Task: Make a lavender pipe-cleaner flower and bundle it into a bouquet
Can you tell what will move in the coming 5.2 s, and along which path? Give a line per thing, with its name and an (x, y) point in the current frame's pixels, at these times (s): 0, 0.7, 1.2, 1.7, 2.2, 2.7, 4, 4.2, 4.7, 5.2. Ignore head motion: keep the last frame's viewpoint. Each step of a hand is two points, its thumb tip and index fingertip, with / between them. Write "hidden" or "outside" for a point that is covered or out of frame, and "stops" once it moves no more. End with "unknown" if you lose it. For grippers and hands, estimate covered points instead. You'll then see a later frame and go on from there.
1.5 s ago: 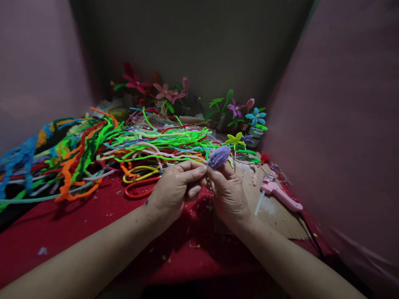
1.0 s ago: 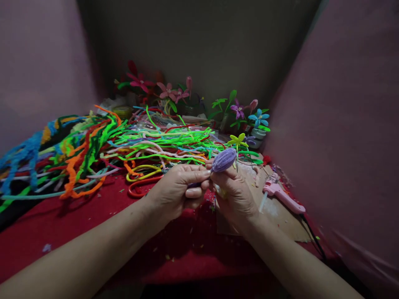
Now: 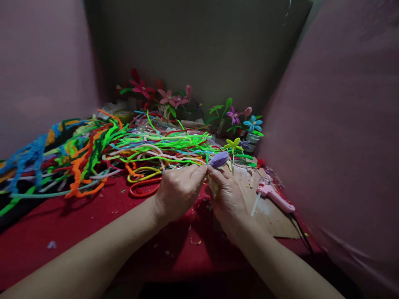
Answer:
lavender pipe-cleaner flower bud: (218, 160) (216, 152) (206, 152) (209, 156) (210, 152) stops
small yellowish tape roll: (214, 188) (220, 181) (208, 176) (211, 178) (213, 177) stops
left hand: (204, 178)/(209, 174) (207, 165)/(209, 167) (202, 162)/(198, 170) (198, 172)/(200, 176) (204, 164)/(199, 174) (207, 166)/(206, 177) (209, 166)/(209, 172) (204, 170)/(206, 170) (206, 163)/(203, 167) (208, 165)/(204, 174)
right hand: (208, 168)/(209, 167) (209, 165)/(208, 161) (200, 161)/(199, 163) (202, 164)/(201, 159) (204, 163)/(201, 162) (207, 162)/(205, 161) (208, 162)/(203, 158) stops

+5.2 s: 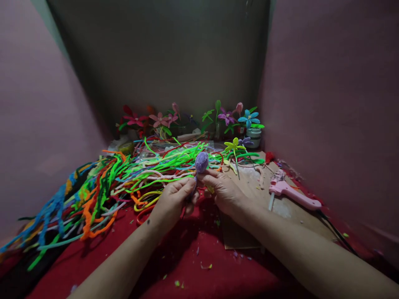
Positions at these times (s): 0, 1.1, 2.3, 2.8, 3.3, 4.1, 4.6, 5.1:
lavender pipe-cleaner flower bud: (201, 164) (200, 165) (199, 165) (202, 165) (202, 164) (194, 174) (197, 170) (205, 164)
left hand: (199, 181)/(199, 191) (195, 184)/(199, 192) (194, 180)/(195, 187) (199, 183)/(200, 188) (197, 181)/(196, 189) (187, 181)/(187, 188) (180, 176)/(176, 184) (199, 188)/(199, 176)
right hand: (198, 177)/(193, 173) (197, 180)/(192, 179) (196, 180)/(197, 181) (198, 178)/(198, 179) (196, 179)/(191, 178) (189, 189)/(186, 192) (193, 183)/(187, 185) (198, 177)/(193, 175)

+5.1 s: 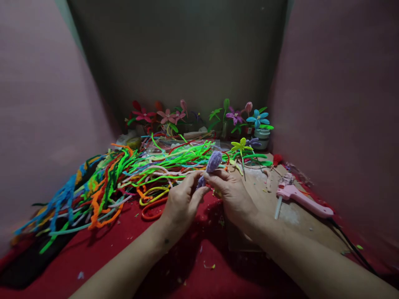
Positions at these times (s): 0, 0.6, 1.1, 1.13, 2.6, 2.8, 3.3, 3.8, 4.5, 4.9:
left hand: (206, 187)/(206, 174) (203, 182)/(202, 194) (199, 182)/(203, 190) (199, 183)/(203, 190) (202, 181)/(205, 189) (205, 185)/(206, 180) (202, 179)/(197, 192) (203, 183)/(203, 192) (201, 179)/(203, 188) (200, 183)/(203, 191)
right hand: (206, 174)/(201, 172) (201, 179)/(198, 176) (202, 180)/(197, 176) (202, 181)/(197, 177) (203, 179)/(199, 175) (203, 180)/(203, 176) (201, 180)/(196, 178) (202, 180)/(199, 176) (203, 180)/(198, 181) (203, 182)/(197, 173)

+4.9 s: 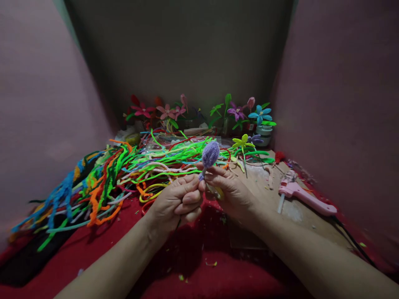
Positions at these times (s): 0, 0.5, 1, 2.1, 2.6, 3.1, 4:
left hand: (201, 179)/(205, 188) (205, 186)/(208, 183) (204, 182)/(205, 190) (205, 179)/(206, 187) (202, 182)/(202, 192) (203, 180)/(205, 189) (196, 176)/(194, 170)
right hand: (205, 179)/(198, 170) (206, 175)/(204, 173) (205, 179)/(203, 177) (204, 177)/(201, 175) (202, 179)/(199, 175) (203, 177)/(197, 172) (210, 171)/(206, 170)

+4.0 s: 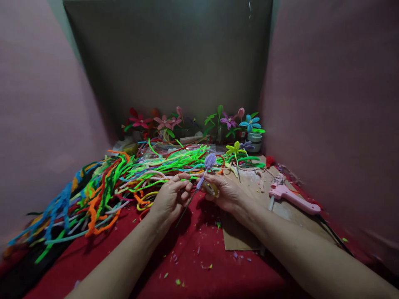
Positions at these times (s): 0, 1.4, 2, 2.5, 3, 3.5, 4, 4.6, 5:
left hand: (191, 182)/(190, 177) (203, 184)/(206, 197) (199, 183)/(202, 196) (206, 194)/(204, 187) (196, 190)/(202, 183) (198, 182)/(199, 188) (198, 183)/(201, 191) (194, 187)/(200, 190) (198, 182)/(199, 190)
right hand: (203, 177)/(200, 176) (200, 184)/(198, 184) (201, 183)/(197, 183) (200, 181)/(199, 180) (199, 182)/(197, 182) (196, 185)/(194, 181) (198, 184)/(198, 179) (195, 184)/(195, 182) (197, 184)/(195, 184)

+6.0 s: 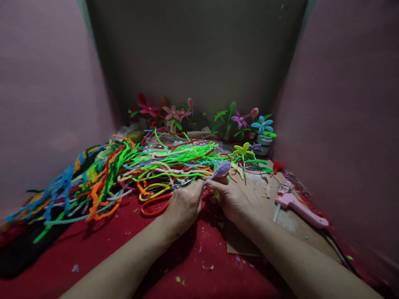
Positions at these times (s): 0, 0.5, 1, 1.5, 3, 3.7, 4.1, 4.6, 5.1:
lavender pipe-cleaner flower bud: (221, 170) (217, 164) (222, 161) (216, 161) (224, 166) (218, 159) (219, 160) (219, 162) (223, 162)
left hand: (203, 190)/(207, 191) (210, 183)/(207, 194) (211, 184)/(212, 192) (205, 182)/(204, 193) (209, 184)/(209, 195) (207, 182)/(205, 190) (207, 184)/(208, 192) stops

